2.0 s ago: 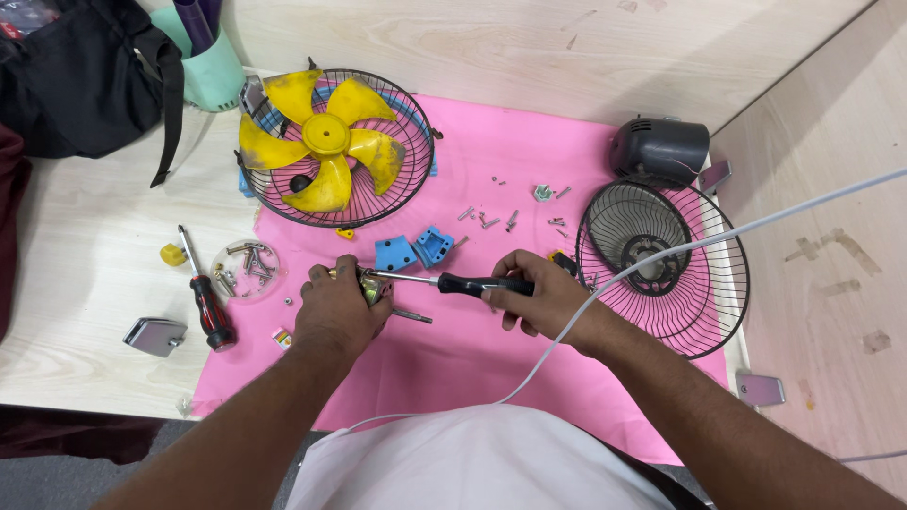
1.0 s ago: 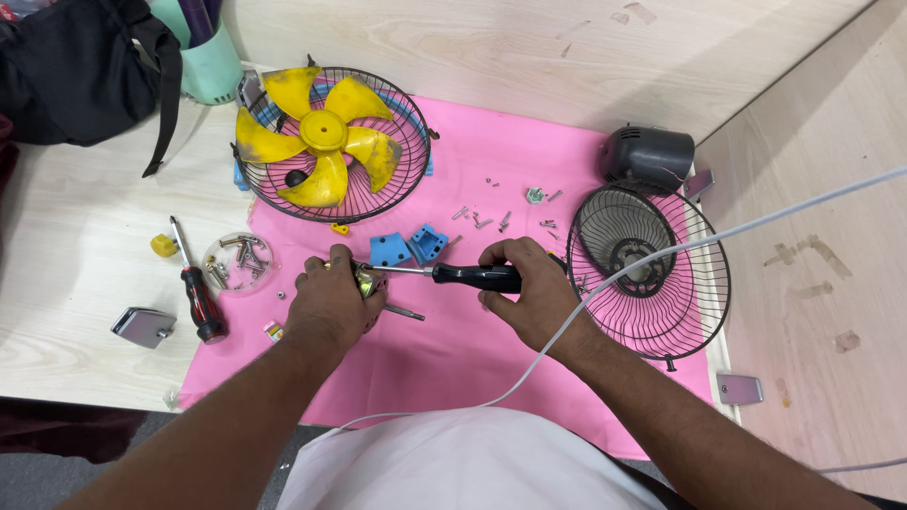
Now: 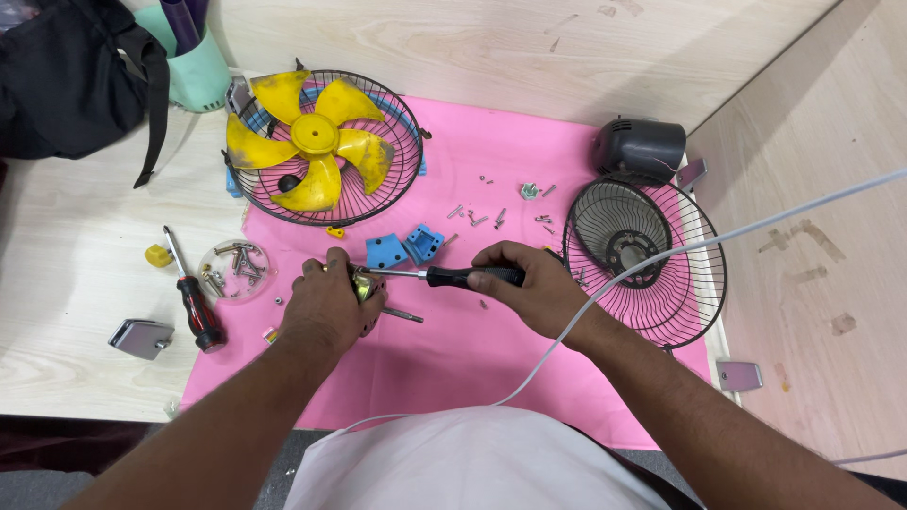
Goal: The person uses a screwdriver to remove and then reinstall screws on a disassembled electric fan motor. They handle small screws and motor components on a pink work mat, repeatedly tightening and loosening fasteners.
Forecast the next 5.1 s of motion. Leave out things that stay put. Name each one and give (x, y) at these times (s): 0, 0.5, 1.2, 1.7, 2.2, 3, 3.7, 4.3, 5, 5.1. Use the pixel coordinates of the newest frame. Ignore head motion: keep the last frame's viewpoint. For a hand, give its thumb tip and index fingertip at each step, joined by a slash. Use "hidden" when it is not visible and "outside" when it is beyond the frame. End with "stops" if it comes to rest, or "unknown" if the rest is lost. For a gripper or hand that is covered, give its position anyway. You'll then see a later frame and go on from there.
black-handled screwdriver: (444, 276) (444, 279) (444, 284) (443, 282) (442, 285) (446, 284) (457, 258) stops
metal fan motor with shaft: (364, 292) (362, 289) (363, 289) (363, 290) (363, 289) (364, 291) (392, 294) (405, 302) stops
left hand: (385, 293)/(338, 266) (385, 293)/(335, 262) (387, 292)/(337, 261) (388, 294)/(335, 262) (387, 295)/(345, 257) (387, 291)/(358, 261) (408, 287)/(346, 252) (420, 299)/(378, 278) stops
right hand: (471, 281)/(474, 271) (468, 299)/(480, 270) (467, 308)/(479, 273) (476, 302)/(489, 293) (471, 288)/(484, 308) (470, 297)/(485, 285) (482, 277)/(485, 241) (483, 264)/(493, 232) (485, 266)/(501, 231) (486, 274)/(493, 225)

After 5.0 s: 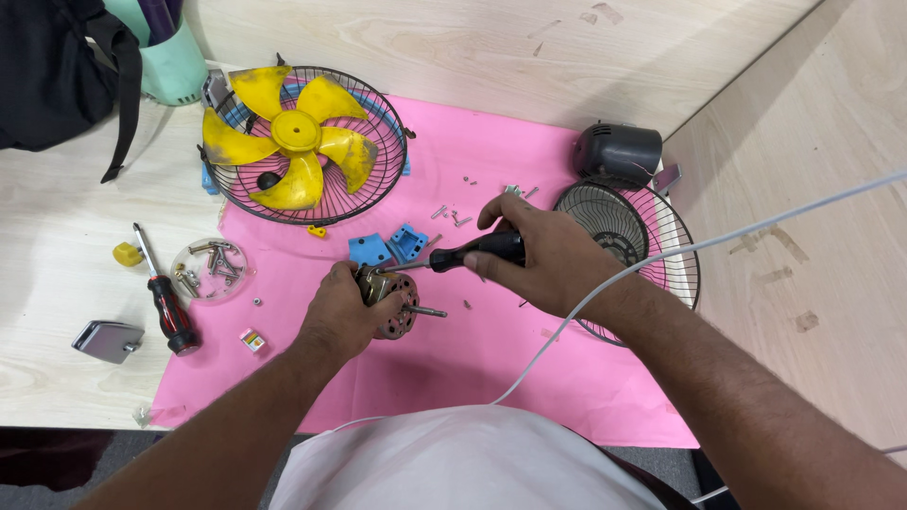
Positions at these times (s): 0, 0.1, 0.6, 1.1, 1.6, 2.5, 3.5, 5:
black-handled screwdriver: (446, 259) (448, 259) (445, 258) (453, 261) (508, 275) (501, 329) (503, 321) (503, 321)
metal fan motor with shaft: (388, 302) (388, 302) (388, 300) (390, 302) (397, 310) (404, 315) (415, 325) (403, 326)
long silver screw: (481, 279) (481, 279) (481, 279) (481, 279) (481, 279) (481, 279) hidden (466, 236)
left hand: (403, 299)/(359, 276) (402, 301)/(358, 276) (405, 297)/(357, 273) (405, 299)/(359, 274) (423, 316)/(377, 275) (421, 329)/(382, 278) (445, 353)/(397, 297) (458, 235)/(453, 241)
right hand: (472, 265)/(487, 231) (474, 273)/(480, 225) (475, 271)/(481, 247) (480, 263)/(491, 257) (540, 285)/(537, 275) (531, 357)/(526, 327) (480, 281)/(473, 265) (475, 231)/(468, 243)

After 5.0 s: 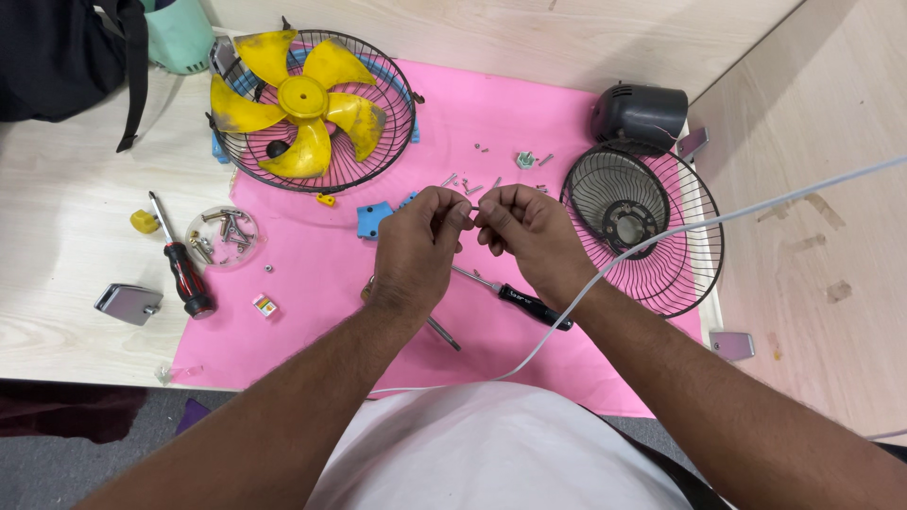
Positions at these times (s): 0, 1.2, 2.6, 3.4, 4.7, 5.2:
long silver screw: (475, 210) (477, 192) (506, 159) hidden (449, 233) (471, 248)
left hand: (467, 209)/(462, 216) (465, 190)/(458, 195) (478, 171)/(474, 173) (495, 165)/(497, 168) (439, 223)/(429, 241) (466, 241)/(450, 250)
right hand: (485, 204)/(478, 217) (499, 185)/(481, 207) (501, 177)/(494, 161) (492, 179)/(487, 192) (500, 246)/(507, 226) (543, 236)/(538, 203)

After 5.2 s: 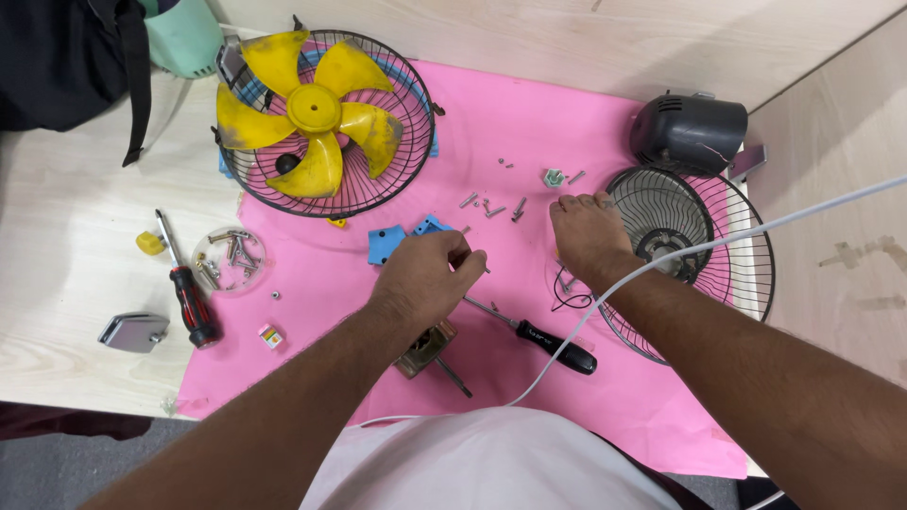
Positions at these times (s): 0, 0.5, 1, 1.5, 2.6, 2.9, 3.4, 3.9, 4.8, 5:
long silver screw: (486, 269) (497, 268) (481, 270) (481, 260) (531, 203) (514, 217) (475, 226) (458, 234) (509, 257) hidden
left hand: (482, 261)/(465, 267) (495, 260)/(475, 266) (479, 262)/(461, 269) (477, 256)/(459, 261) (494, 223)/(480, 200) (503, 224)/(503, 219) (467, 239)/(467, 224) (432, 210)/(452, 256) (404, 235)/(416, 260) (394, 246)/(409, 265)
right hand: (566, 249)/(562, 213) (572, 239)/(564, 227) (568, 235)/(555, 214) (521, 258)/(506, 235) (552, 200)/(558, 182) (535, 207)/(540, 197) (495, 224)/(482, 233) (477, 236)/(467, 229) (517, 261)/(518, 259) (509, 281)/(503, 273)

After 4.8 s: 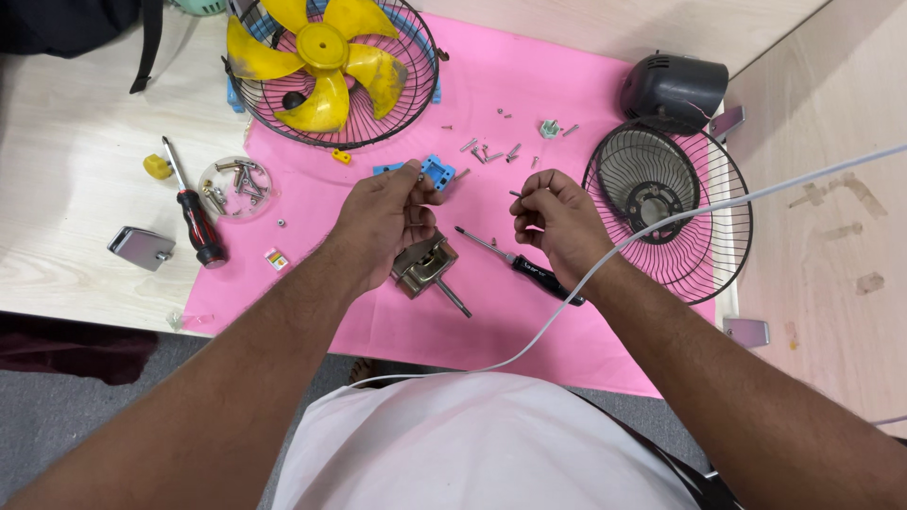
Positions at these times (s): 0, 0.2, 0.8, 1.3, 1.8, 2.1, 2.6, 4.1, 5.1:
metal fan motor with shaft: (424, 264) (424, 264) (428, 248) (445, 228) (450, 222) (457, 220) (462, 219) (459, 231) (462, 233)
long silver screw: (516, 194) hidden hidden hidden hidden hidden (500, 212) (477, 209) hidden
left hand: (414, 166)/(424, 193) (402, 178)/(416, 200) (395, 212)/(397, 233) (417, 205)/(413, 223) (409, 205)/(411, 222) (423, 199)/(418, 217) (444, 177)/(432, 193) (454, 200)/(449, 204) (454, 217)/(454, 206)
right hand: (524, 199)/(525, 196) (514, 221)/(508, 215) (450, 263)/(472, 246) (459, 236)/(502, 208) (472, 266)/(504, 180) (471, 263)/(508, 186) (509, 214)/(504, 208) (486, 217)/(488, 210) (481, 215)/(485, 216)

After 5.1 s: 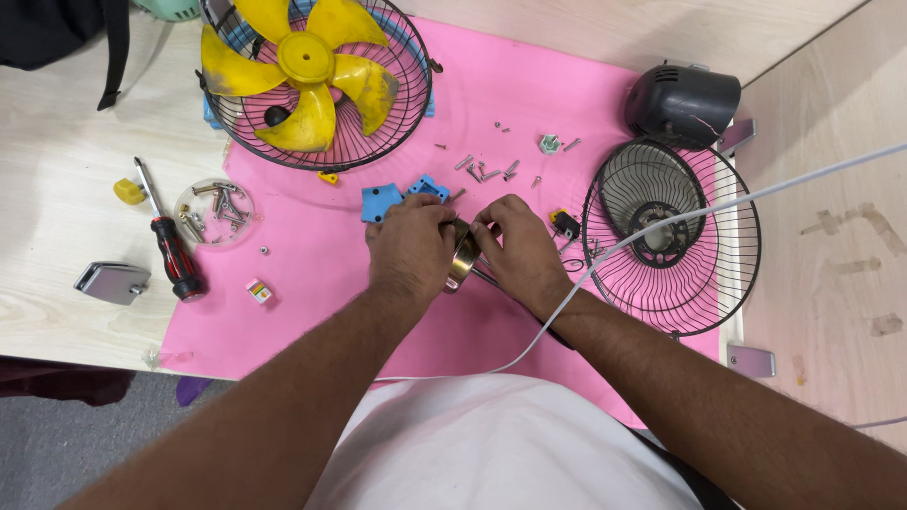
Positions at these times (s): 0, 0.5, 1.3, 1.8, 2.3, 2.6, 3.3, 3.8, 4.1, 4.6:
right hand: (477, 230)/(481, 230) (477, 232)/(483, 230) (497, 241)/(480, 226) (498, 244)/(479, 225) (501, 249)/(483, 224) (501, 252)/(481, 230) (500, 260)/(479, 226) (497, 260)/(479, 225) stops

